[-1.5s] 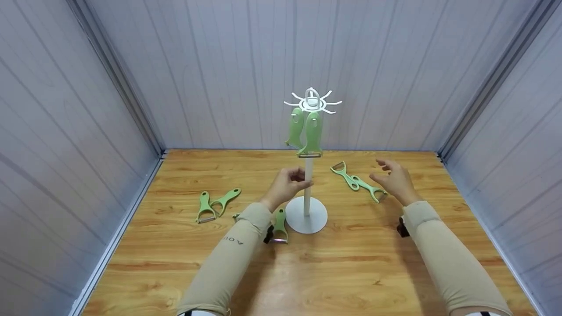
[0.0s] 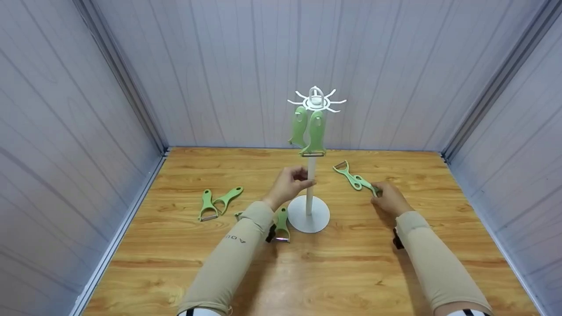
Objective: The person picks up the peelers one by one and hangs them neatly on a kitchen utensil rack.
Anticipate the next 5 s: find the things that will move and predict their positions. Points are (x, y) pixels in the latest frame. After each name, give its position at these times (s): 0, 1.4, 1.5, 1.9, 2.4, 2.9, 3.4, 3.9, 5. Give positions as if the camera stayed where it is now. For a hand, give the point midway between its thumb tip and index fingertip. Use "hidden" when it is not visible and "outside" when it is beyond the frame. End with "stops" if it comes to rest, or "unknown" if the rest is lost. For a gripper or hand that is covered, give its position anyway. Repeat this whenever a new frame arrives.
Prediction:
pale green peeler: (367, 185) (368, 193) (369, 192) (372, 191) (372, 189) (369, 190) (365, 190) (362, 187) (356, 176)
right hand: (367, 190) (369, 197) (369, 195) (372, 194) (370, 191) (368, 193) (363, 192) (360, 189) (353, 178)

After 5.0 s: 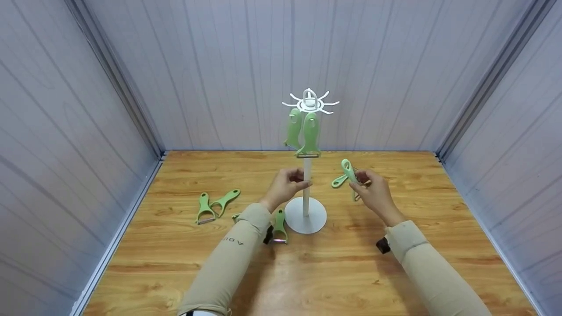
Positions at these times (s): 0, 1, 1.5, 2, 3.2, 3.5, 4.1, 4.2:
pale green peeler: (351, 176) (342, 162) (342, 158) (340, 154) (338, 135) (335, 130) (330, 133) (329, 133)
right hand: (348, 178) (339, 164) (337, 161) (336, 157) (334, 138) (332, 134) (327, 136) (325, 136)

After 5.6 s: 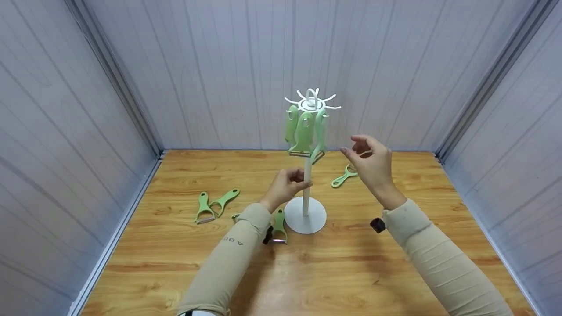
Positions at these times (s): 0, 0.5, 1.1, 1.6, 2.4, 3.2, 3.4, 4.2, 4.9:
pale green peeler: (345, 176) (345, 176) (345, 176) (345, 176) (345, 176) (345, 176) (345, 176) (341, 179) (337, 189)
right hand: (342, 143) (349, 150) (349, 161) (345, 167) (340, 171) (333, 181) (333, 183) (333, 191) (333, 205)

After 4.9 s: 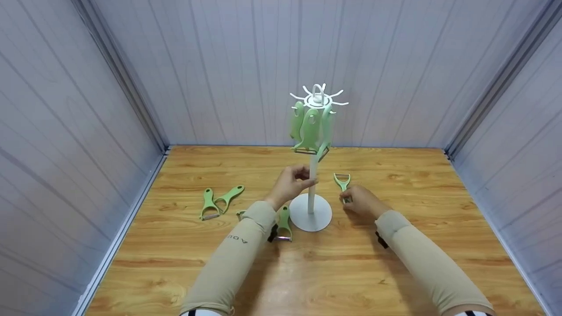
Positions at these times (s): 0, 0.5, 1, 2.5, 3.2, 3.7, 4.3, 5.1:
pale green peeler: (343, 187) (339, 196) (341, 197) (349, 193) (352, 188) (355, 185) (358, 179) (362, 168)
right hand: (338, 203) (335, 196) (336, 198) (345, 194) (347, 188) (346, 185) (349, 177) (352, 163)

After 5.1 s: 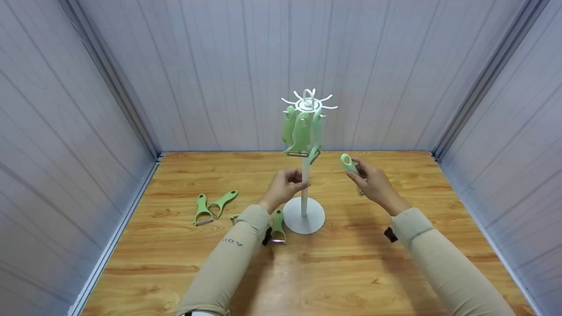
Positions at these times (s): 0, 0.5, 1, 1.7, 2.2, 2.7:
pale green peeler: (353, 170) (353, 163) (354, 152) (352, 139) (350, 128) (343, 123)
right hand: (343, 166) (344, 159) (346, 146) (344, 132) (343, 121) (336, 117)

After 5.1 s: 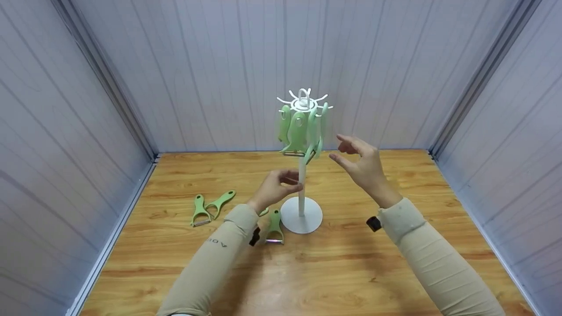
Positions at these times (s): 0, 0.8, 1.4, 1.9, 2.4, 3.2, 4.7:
green peeler: (275, 226) (275, 226) (275, 226) (275, 226) (275, 226) (270, 223) (260, 196)
left hand: (300, 180) (278, 198) (272, 211) (273, 214) (276, 217) (268, 224) (261, 192)
right hand: (330, 145) (318, 168) (304, 177) (297, 179) stops

